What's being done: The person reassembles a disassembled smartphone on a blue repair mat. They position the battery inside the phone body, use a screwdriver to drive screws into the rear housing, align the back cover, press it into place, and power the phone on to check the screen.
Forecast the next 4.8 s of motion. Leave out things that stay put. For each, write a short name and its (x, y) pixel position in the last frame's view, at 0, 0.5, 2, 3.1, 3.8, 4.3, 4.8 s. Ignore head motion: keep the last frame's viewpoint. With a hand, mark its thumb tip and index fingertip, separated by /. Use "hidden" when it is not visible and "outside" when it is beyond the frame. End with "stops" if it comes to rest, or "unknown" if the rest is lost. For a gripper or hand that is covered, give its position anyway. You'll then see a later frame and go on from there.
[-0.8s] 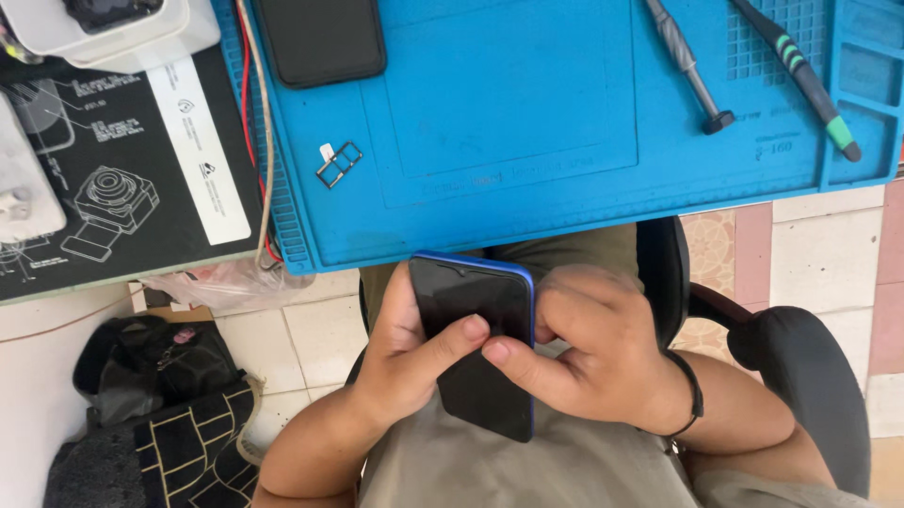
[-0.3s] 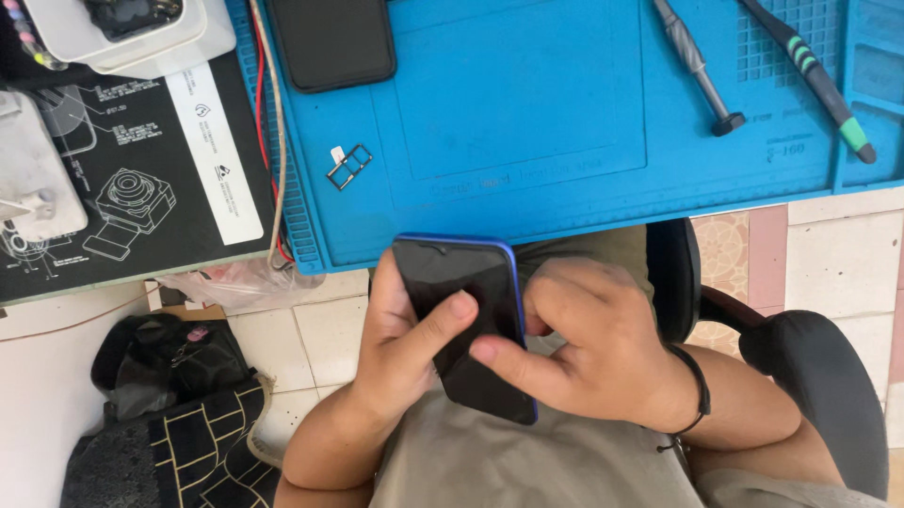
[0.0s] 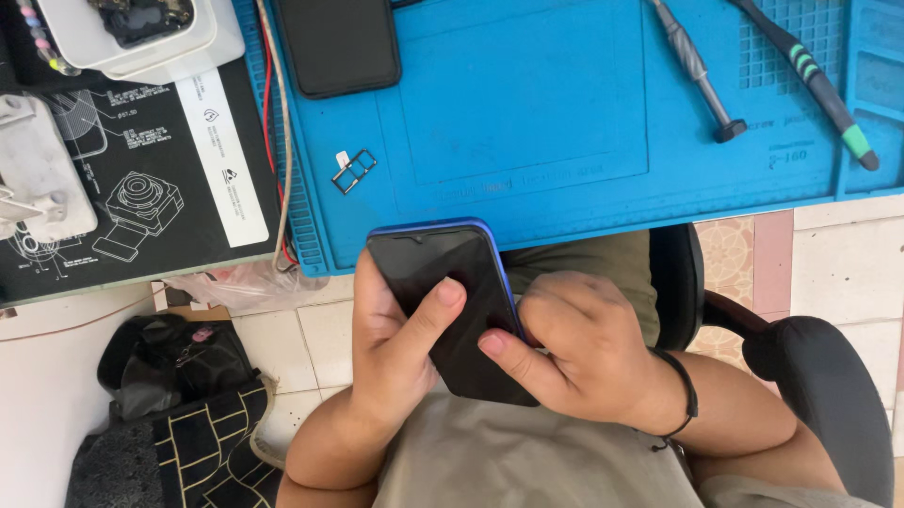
blue smartphone: (455, 310) (442, 299) (480, 257) (482, 262) (488, 263) (490, 267) (484, 270)
left hand: (448, 286)/(424, 234) (432, 276)/(410, 225) (422, 234)/(441, 200) (403, 238)/(442, 201) (409, 241)/(446, 191) (415, 243)/(450, 187) (482, 249)/(452, 203)
right hand: (484, 342)/(536, 342) (485, 348)/(530, 335) (543, 298)/(555, 226) (546, 308)/(566, 232) (544, 310)/(565, 221) (543, 315)/(560, 211) (541, 318)/(556, 237)

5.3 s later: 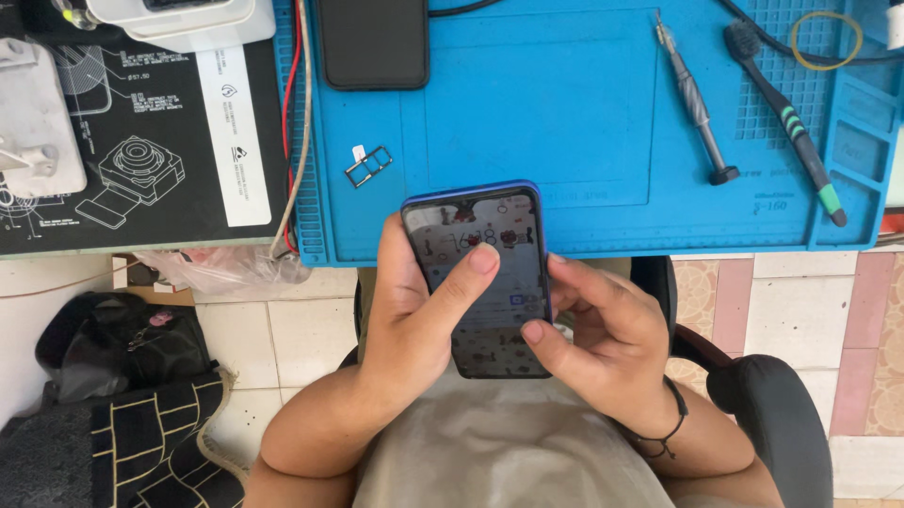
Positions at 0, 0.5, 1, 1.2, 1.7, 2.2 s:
blue smartphone: (483, 281) (474, 301) (464, 301) (468, 293) (473, 285) (474, 285)
left hand: (485, 260)/(459, 212) (460, 267)/(472, 202) (418, 269)/(492, 205) (468, 248)/(459, 192) (504, 263)/(452, 193) (513, 269)/(454, 201)
right hand: (528, 333)/(555, 261) (479, 401)/(516, 326) (446, 406)/(475, 348) (501, 356)/(520, 301) (551, 285)/(550, 265) (553, 289)/(552, 277)

